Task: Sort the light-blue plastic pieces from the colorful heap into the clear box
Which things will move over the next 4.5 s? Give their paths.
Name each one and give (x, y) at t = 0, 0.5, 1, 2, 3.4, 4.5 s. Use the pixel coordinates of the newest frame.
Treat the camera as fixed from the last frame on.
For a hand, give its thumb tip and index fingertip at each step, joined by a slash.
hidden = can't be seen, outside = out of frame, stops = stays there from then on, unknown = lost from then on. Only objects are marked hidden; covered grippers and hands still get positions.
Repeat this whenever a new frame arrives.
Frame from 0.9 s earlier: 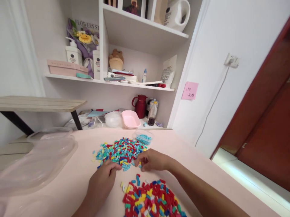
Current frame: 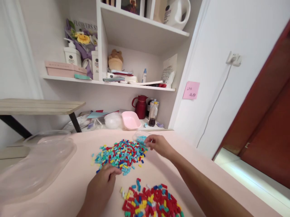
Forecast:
left hand: (112, 174)/(120, 175) (113, 173)/(120, 175) (113, 173)/(120, 174) (114, 173)/(121, 174) (120, 180)/(130, 173) (115, 174)/(124, 175)
right hand: (148, 145)/(145, 145) (149, 151)/(145, 151) (138, 171)/(131, 169) (141, 170)/(136, 169) (138, 171)/(131, 171) (148, 151)/(144, 151)

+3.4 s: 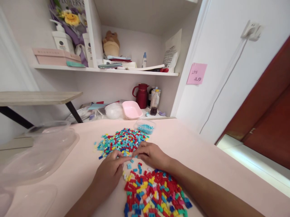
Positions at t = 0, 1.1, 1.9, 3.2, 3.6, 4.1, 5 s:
light-blue plastic piece: hidden hidden (134, 159) (134, 159) (136, 158) (137, 160) (141, 154)
left hand: (121, 164)/(131, 158) (116, 160)/(125, 160) (118, 164)/(128, 165) (120, 161)/(129, 158) (119, 163)/(129, 159) stops
right hand: (139, 156)/(132, 157) (148, 137)/(144, 138) (146, 160)/(138, 165) (141, 162)/(132, 158) (140, 161)/(133, 156) (141, 162)/(137, 160) (142, 156)/(142, 155)

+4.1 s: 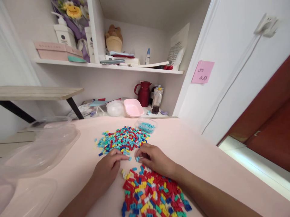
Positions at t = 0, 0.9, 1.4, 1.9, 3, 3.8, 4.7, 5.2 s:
small clear plastic box: (146, 127) (146, 127) (146, 127) (146, 127) (146, 127) (155, 129) (172, 150) (172, 150)
light-blue plastic piece: (137, 159) (141, 153) hidden hidden hidden hidden hidden hidden
right hand: (141, 161)/(137, 159) (142, 155)/(142, 154) (154, 118)/(151, 116) (137, 154)/(131, 156) (140, 147)/(136, 152) (162, 133)/(160, 135) (133, 160)/(134, 159) (133, 165)/(132, 163)

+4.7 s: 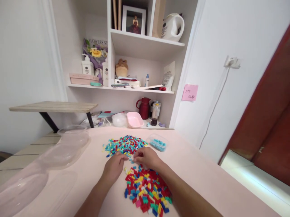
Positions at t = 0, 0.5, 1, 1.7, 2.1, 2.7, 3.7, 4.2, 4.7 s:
left hand: (122, 159)/(129, 160) (122, 159)/(128, 160) (122, 158)/(127, 159) (121, 158)/(127, 157) (116, 154)/(121, 152) (120, 156)/(125, 156) (112, 153)/(117, 150) stops
right hand: (135, 160)/(135, 160) (134, 164)/(133, 162) (148, 143)/(147, 144) (147, 147)/(142, 145) (134, 159)/(129, 157) (136, 160)/(134, 158) (163, 138)/(160, 135) (133, 160)/(127, 158) (143, 158)/(137, 157)

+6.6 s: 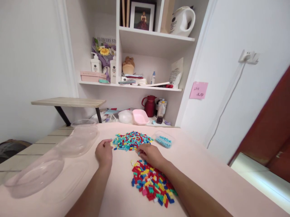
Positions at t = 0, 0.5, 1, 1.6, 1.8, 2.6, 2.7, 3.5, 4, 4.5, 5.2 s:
light-blue plastic piece: (138, 153) (154, 138) hidden hidden hidden hidden hidden hidden hidden hidden hidden
left hand: (110, 141)/(107, 139) (113, 143)/(118, 143) (115, 145)/(120, 143) (126, 150)/(135, 149) (127, 150)/(136, 148) (127, 151)/(136, 151) (128, 151)/(136, 151) (124, 148)/(131, 146) (126, 145)/(134, 146) (122, 156)/(130, 156) (122, 154)/(129, 155)
right hand: (142, 155)/(138, 154) (156, 139)/(155, 139) (170, 134)/(166, 128) (141, 151)/(136, 149) (143, 151)/(138, 146) (145, 149)/(143, 149) (143, 149)/(143, 150) (152, 142)/(151, 142) (173, 134)/(171, 133) (142, 152)/(133, 146) (146, 155)/(142, 151)

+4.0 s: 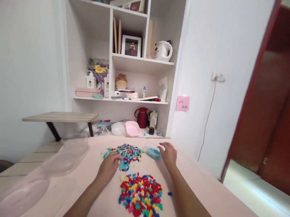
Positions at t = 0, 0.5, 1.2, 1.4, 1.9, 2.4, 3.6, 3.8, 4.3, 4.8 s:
left hand: (116, 160)/(123, 161) (112, 172)/(120, 172) (113, 170)/(120, 170) (113, 169)/(120, 170) (113, 169)/(119, 170) (113, 168)/(120, 169) stops
right hand: (161, 146)/(159, 145) (132, 167)/(123, 161) (136, 169)/(132, 166) (132, 171)/(130, 166) (136, 162)/(134, 159) (159, 147)/(157, 143) (134, 167)/(129, 165) (134, 168)/(128, 166) (136, 167)/(132, 166) (136, 167)/(132, 167)

